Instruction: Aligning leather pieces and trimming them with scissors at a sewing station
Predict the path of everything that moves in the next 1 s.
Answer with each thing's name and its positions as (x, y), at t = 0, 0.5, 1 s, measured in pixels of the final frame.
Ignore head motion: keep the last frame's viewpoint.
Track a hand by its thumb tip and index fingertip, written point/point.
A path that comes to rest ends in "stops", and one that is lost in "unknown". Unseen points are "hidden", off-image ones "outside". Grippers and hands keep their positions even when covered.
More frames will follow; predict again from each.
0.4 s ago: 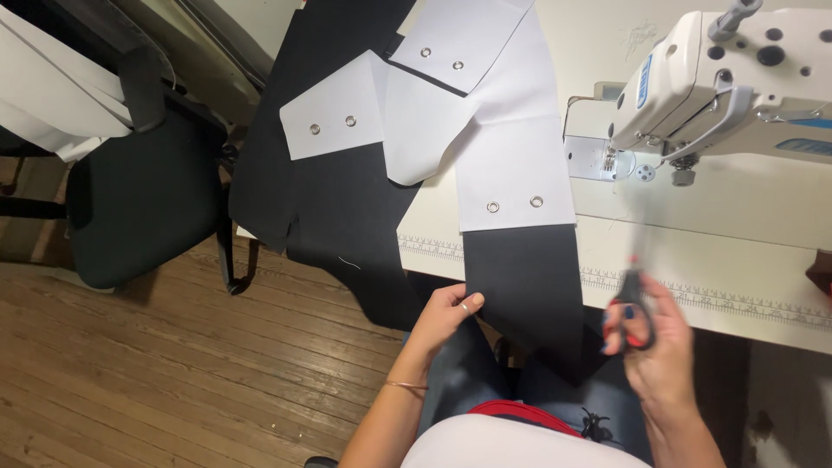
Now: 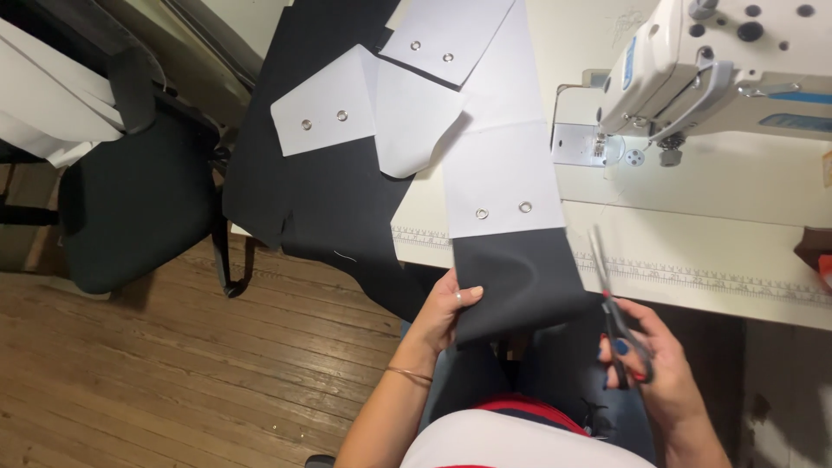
scissors with black and red handles: (611, 308) (591, 323) (599, 342)
long white and black leather piece with eyelets: (503, 198) (498, 213) (507, 246)
left hand: (482, 291)/(487, 263) (465, 252)/(481, 255) (485, 291)/(490, 281)
right hand: (612, 346)/(612, 305) (596, 373)/(598, 323) (602, 398)/(607, 344)

